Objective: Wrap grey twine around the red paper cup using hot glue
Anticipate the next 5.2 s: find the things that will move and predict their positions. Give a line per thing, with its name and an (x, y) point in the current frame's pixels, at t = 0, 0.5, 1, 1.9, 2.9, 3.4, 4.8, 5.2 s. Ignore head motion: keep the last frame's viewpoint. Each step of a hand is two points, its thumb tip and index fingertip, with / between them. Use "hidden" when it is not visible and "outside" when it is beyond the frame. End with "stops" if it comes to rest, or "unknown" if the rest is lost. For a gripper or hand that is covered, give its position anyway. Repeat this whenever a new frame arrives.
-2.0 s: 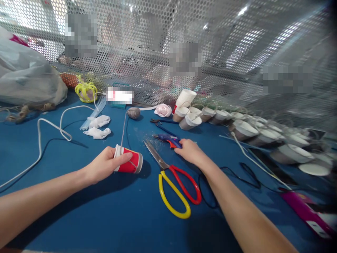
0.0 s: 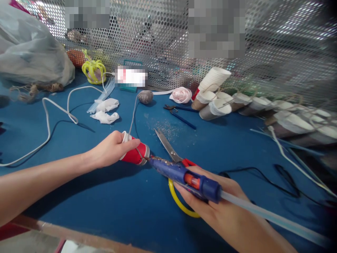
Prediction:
blue hot glue gun: (187, 179) (189, 174) (189, 168) (186, 160) (190, 166) (191, 171) (188, 163) (184, 159)
left hand: (141, 141)/(135, 156) (141, 143)/(138, 159) (141, 145)/(136, 163) (141, 148)/(133, 164) (142, 147)/(137, 164) (142, 146)/(141, 163) (140, 148)/(135, 164) (141, 149)/(135, 164)
right hand: (181, 179)/(177, 187) (181, 180)/(183, 185) (180, 175)/(178, 175) (186, 169)/(172, 171) (186, 169)/(177, 179) (186, 175)/(181, 182) (182, 170)/(188, 189) (193, 173)/(169, 167)

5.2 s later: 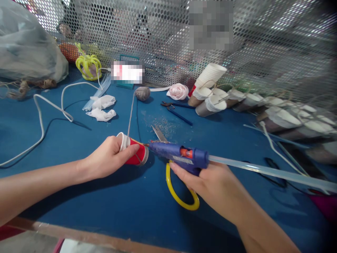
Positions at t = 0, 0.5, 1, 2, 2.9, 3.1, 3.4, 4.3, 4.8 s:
red paper cup: (134, 151) (133, 150) (134, 150) (138, 152) (141, 158) (141, 160) (141, 161) (139, 156) (136, 154)
blue hot glue gun: (181, 155) (188, 169) (192, 165) (198, 130) stops
grey twine: (131, 115) (130, 115) (130, 115) hidden (162, 115) (161, 116) (156, 120) (144, 125) (142, 124)
left hand: (139, 146)/(133, 162) (139, 143)/(137, 159) (139, 142)/(138, 159) (142, 151)/(133, 166) (147, 162)/(144, 171) (146, 167)/(147, 173) (146, 169)/(141, 179) (142, 165)/(138, 173) (141, 155)/(135, 166)
right hand: (190, 168)/(167, 163) (179, 178)/(178, 181) (179, 175)/(182, 180) unknown

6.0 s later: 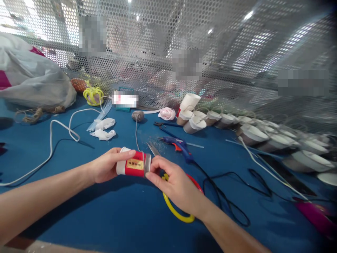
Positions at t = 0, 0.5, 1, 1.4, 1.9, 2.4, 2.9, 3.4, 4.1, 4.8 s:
blue hot glue gun: (180, 145) (180, 145) (180, 145) (178, 144) (177, 149) (173, 165) (170, 170) (168, 173) (169, 170) (167, 174)
left hand: (138, 151)/(142, 159) (141, 161)/(139, 166) (139, 157)/(137, 164) (138, 155)/(137, 162) (136, 157)/(135, 166) (136, 156)/(136, 164) (137, 154)/(138, 162) (136, 152)/(135, 160) (137, 153)/(136, 161) (136, 152)/(136, 163)
right hand: (149, 169)/(155, 176) (144, 149)/(130, 152) (185, 130)/(186, 139) (178, 147)/(179, 147) (170, 162)/(170, 164) (166, 177)/(174, 191) (168, 176)/(168, 182) (167, 176)/(168, 185) (166, 174)/(166, 179) (169, 176)/(168, 184)

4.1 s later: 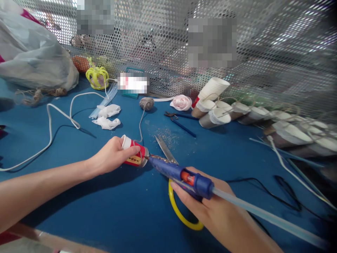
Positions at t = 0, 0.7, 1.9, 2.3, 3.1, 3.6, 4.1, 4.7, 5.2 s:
blue hot glue gun: (183, 177) (181, 183) (180, 164) (184, 170) (184, 179) (181, 183) (180, 183) (185, 178) (185, 169)
left hand: (142, 149)/(141, 156) (142, 147)/(140, 158) (141, 154)/(134, 166) (141, 153)/(138, 161) (141, 151)/(140, 159) (141, 148)/(138, 158) (142, 149)/(136, 159) (141, 150)/(139, 159) (140, 153)/(138, 160)
right hand: (176, 178)/(176, 183) (180, 181)/(178, 191) (183, 174)/(167, 173) (183, 175)/(172, 183) (181, 180)/(177, 188) (177, 184)/(177, 190) (174, 185)/(174, 188) (178, 182)/(180, 192) (177, 177)/(178, 193)

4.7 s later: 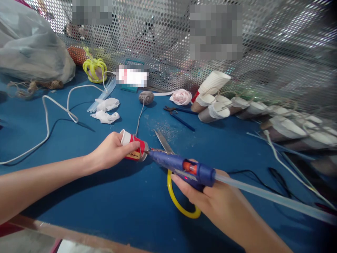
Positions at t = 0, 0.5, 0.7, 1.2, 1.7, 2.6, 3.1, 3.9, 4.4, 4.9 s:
red paper cup: (135, 147) (134, 148) (135, 147) (135, 149) (135, 148) (135, 147) (137, 149) (139, 154) (139, 161) (140, 162)
blue hot glue gun: (185, 169) (185, 161) (185, 159) (180, 154) (187, 163) (189, 167) (199, 132) (202, 139) stops
grey twine: (139, 119) (139, 120) (139, 120) (139, 121) (139, 120) (139, 120) (142, 122) (158, 123) (173, 120) (165, 122)
left hand: (141, 144)/(139, 152) (140, 147)/(138, 154) (140, 148)/(138, 155) (141, 148)/(133, 162) (142, 148)/(137, 158) (141, 145)/(139, 153) (142, 153)/(138, 163) (144, 160)/(140, 170) (147, 155)/(143, 163) (146, 164)/(141, 174)
right hand: (177, 173)/(179, 183) (177, 168)/(177, 184) (175, 169)/(177, 184) (174, 166)/(170, 176) (177, 172)/(180, 184) (175, 176)/(180, 183) (189, 130)/(192, 140) (150, 127)/(150, 133) (170, 117)/(169, 125) (163, 121)/(164, 131)

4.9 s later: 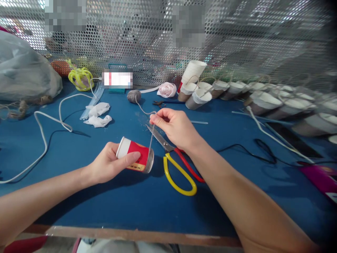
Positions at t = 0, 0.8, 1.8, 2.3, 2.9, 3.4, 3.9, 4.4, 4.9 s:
red paper cup: (135, 155) (135, 156) (130, 146) (129, 144) (131, 142) (139, 145) (134, 149) (129, 147) (129, 142)
blue hot glue gun: (183, 124) (183, 124) (183, 124) (183, 124) (183, 124) (183, 124) (183, 124) (183, 124) (185, 112)
grey twine: (151, 116) (145, 125) (137, 124) (138, 120) (133, 118) (139, 120) (136, 119) (130, 118) (132, 116)
left hand: (140, 156)/(137, 165) (138, 159)/(124, 173) (133, 140)/(136, 147) (132, 141)/(135, 146) (137, 138)/(142, 142) (141, 151)/(144, 154) (143, 144)/(139, 150) (138, 138)/(134, 147) (136, 136)/(131, 145)
right hand: (149, 115)/(153, 124) (141, 128)/(145, 135) (136, 132)/(143, 139) (140, 125)/(143, 131) (143, 149)/(150, 150) (152, 141)/(157, 148) (148, 147)/(135, 139) (184, 120)/(184, 120) (182, 127)/(182, 120)

